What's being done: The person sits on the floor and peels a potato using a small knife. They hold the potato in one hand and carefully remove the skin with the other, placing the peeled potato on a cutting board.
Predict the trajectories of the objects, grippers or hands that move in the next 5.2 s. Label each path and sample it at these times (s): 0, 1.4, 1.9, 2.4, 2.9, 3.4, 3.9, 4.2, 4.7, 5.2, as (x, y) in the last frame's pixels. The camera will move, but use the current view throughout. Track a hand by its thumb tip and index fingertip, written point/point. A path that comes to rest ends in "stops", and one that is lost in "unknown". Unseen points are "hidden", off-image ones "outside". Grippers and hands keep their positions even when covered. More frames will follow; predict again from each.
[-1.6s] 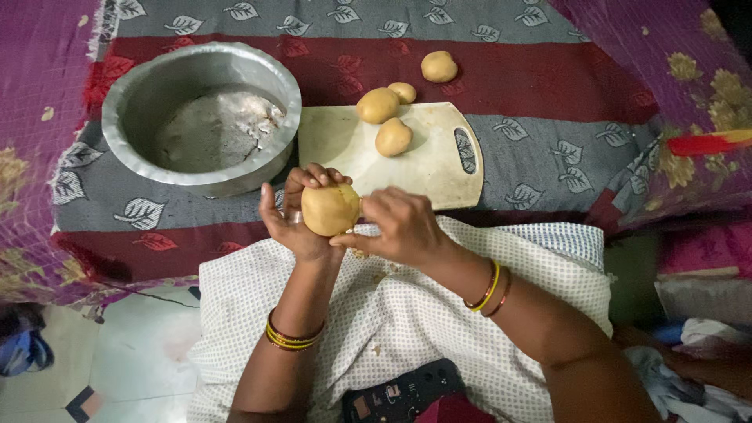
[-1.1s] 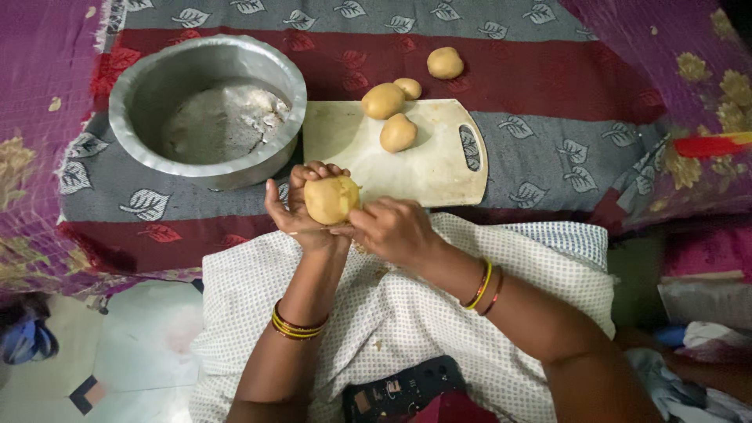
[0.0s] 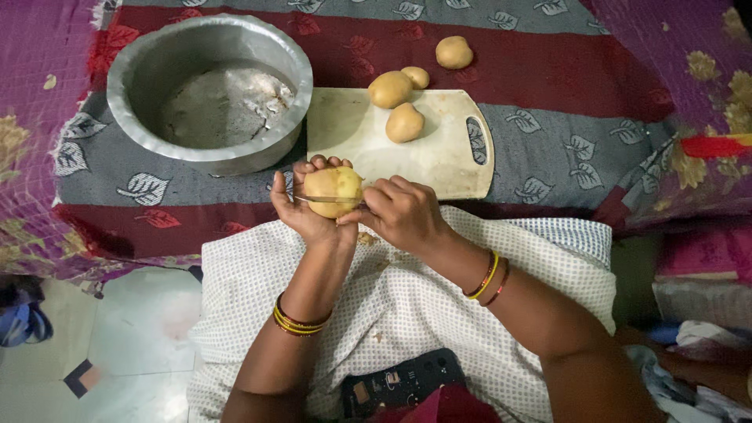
large potato: (333, 192) (366, 171) (355, 184) (352, 181) (351, 178) (358, 179) (353, 174) (341, 173) (350, 181) (354, 183)
small knife with blue handle: (358, 201) (394, 160) (388, 176) (366, 214) (379, 183) (381, 180) (383, 179) (391, 172) (393, 173) (382, 178)
left hand: (275, 176)/(309, 176) (350, 176)/(348, 138) (333, 154)/(363, 159) (329, 155)/(353, 158) (324, 157)/(346, 152) (341, 152)/(354, 150) (330, 150)/(344, 149) (322, 146)/(330, 149) (331, 152)/(342, 149) (333, 155)/(344, 150)
right hand: (340, 219)/(373, 202) (367, 205)/(376, 164) (356, 218)/(391, 180) (357, 216)/(380, 204) (351, 213)/(386, 193) (354, 213)/(389, 184) (371, 191)/(386, 189) (382, 184)/(386, 188) (377, 198)/(392, 179) (355, 217)/(392, 192)

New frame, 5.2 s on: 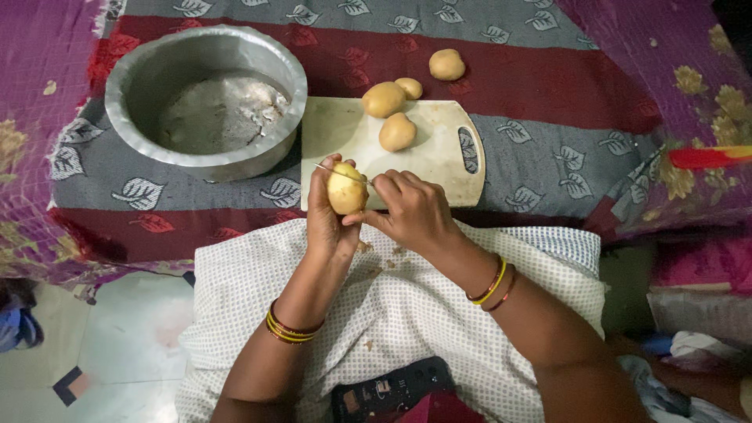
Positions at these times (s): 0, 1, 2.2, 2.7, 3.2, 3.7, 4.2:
large potato: (347, 189) (354, 188) (355, 170) (349, 183) stops
right hand: (347, 223)/(383, 198) (349, 223)/(383, 185) (362, 197)/(384, 191) (347, 210)/(373, 200) (344, 211)/(379, 196) (349, 208)/(381, 193) (351, 205)/(384, 188)

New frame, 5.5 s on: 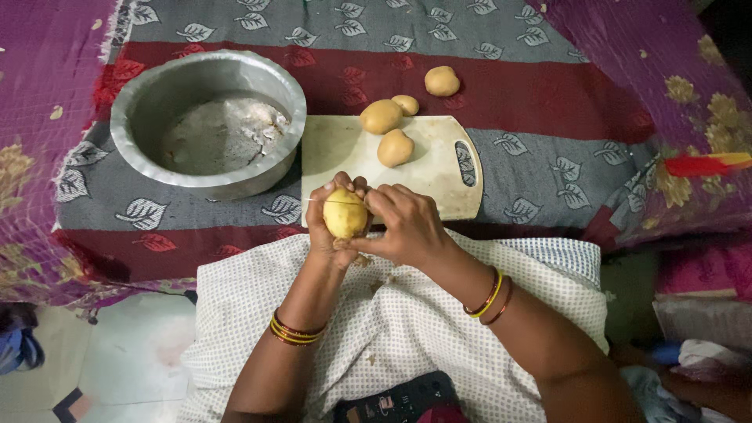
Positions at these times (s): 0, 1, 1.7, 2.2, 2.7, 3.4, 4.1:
large potato: (345, 213) (343, 212) (344, 209) (342, 206) (342, 206) (312, 191) (348, 205)
small knife with blue handle: (370, 204) (371, 230) (367, 219) (370, 226) (365, 227) (387, 220) (379, 202)
left hand: (327, 182)/(346, 191) (326, 183)/(344, 192) (327, 179)/(342, 188) (317, 182)/(337, 190) (314, 183)/(344, 191) (277, 171)/(295, 166) (313, 186)/(333, 172)
right hand: (346, 243)/(374, 210) (347, 240)/(375, 226) (347, 236)/(375, 218) (355, 232)/(370, 218) (359, 230)/(372, 224) (377, 233)/(385, 217) (352, 235)/(381, 203)

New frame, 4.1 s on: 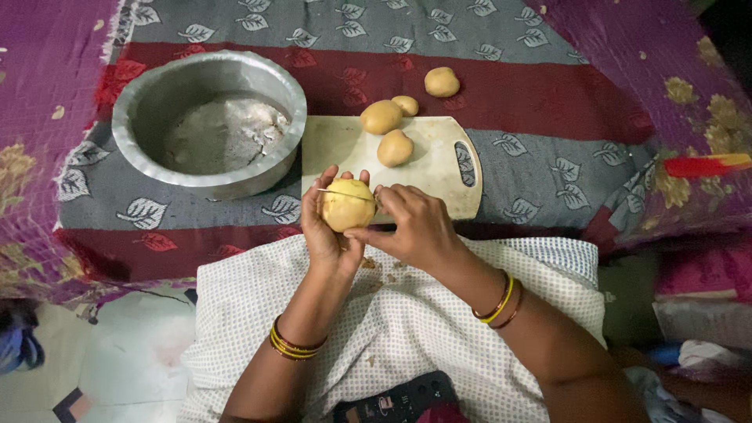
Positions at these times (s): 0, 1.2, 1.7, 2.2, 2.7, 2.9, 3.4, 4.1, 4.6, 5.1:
small knife with blue handle: (378, 201) (373, 195) (370, 200) (358, 233) (374, 203) (365, 215) (367, 209) (361, 227) (361, 231) (368, 212)
left hand: (313, 185)/(333, 171) (314, 180)/(328, 178) (297, 187)/(318, 186) (298, 192)/(315, 186) (318, 190)/(339, 182) (312, 188)/(332, 184) (316, 188)/(335, 183) (306, 187)/(327, 177) (316, 183)/(332, 179) (313, 186)/(331, 179)
right hand: (351, 234)/(380, 202) (344, 239)/(378, 206) (342, 242)/(374, 210) (340, 238)/(370, 230) (341, 246)/(378, 213) (337, 242)/(372, 224) (343, 242)/(373, 210) (345, 233)/(372, 226) (343, 238)/(368, 228) (342, 240)/(371, 218)

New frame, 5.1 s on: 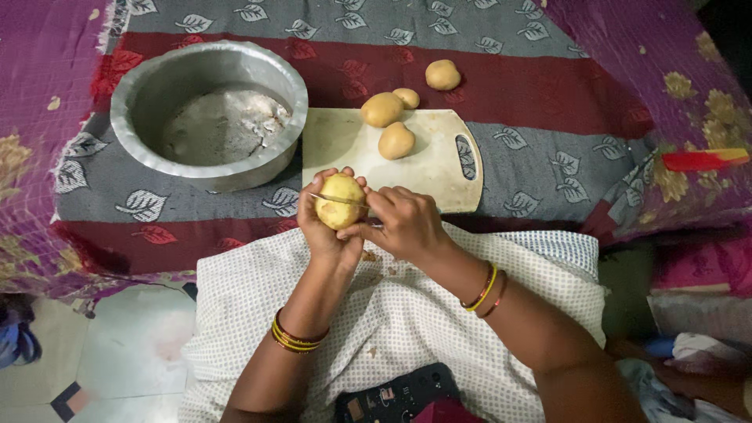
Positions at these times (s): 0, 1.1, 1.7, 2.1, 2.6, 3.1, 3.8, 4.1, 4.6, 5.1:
small knife with blue handle: (371, 206) (376, 210) (373, 205) (361, 228) (381, 184) (370, 215) (371, 201) (376, 204) (372, 219) (367, 213)
right hand: (345, 233)/(374, 211) (352, 233)/(383, 213) (348, 235)/(382, 217) (359, 226)/(370, 222) (350, 225)/(384, 195) (343, 228)/(371, 217) (342, 231)/(376, 208) (351, 224)/(375, 200) (353, 221)/(377, 218) (341, 229)/(374, 217)

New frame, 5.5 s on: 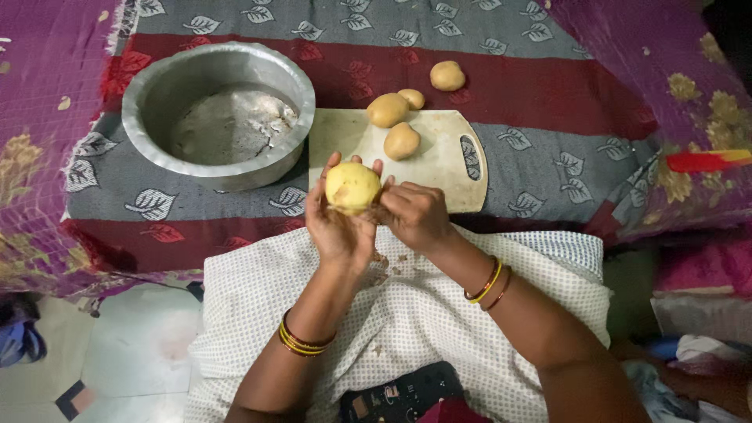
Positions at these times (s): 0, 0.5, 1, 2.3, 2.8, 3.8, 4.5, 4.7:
large potato: (353, 188) (335, 185) (357, 197) (357, 190) (364, 184) (361, 193) (359, 194) (352, 192)
small knife with blue handle: (381, 207) (394, 197) (383, 205) (381, 207) (394, 201) (387, 198) (385, 200) (372, 213)
left hand: (315, 182)/(338, 157) (296, 168)/(326, 158) (323, 175)/(349, 171) (329, 171)/(350, 167) (336, 171)/(356, 161) (337, 171)/(352, 169) (330, 177)/(346, 172) (321, 175)/(346, 175)
right hand: (366, 208)/(391, 210) (378, 209)/(394, 203) (355, 231)/(387, 210) (357, 221)/(387, 208) (368, 210)/(400, 204) (358, 224)/(392, 203) (355, 220)/(389, 204) (358, 215)/(380, 210)

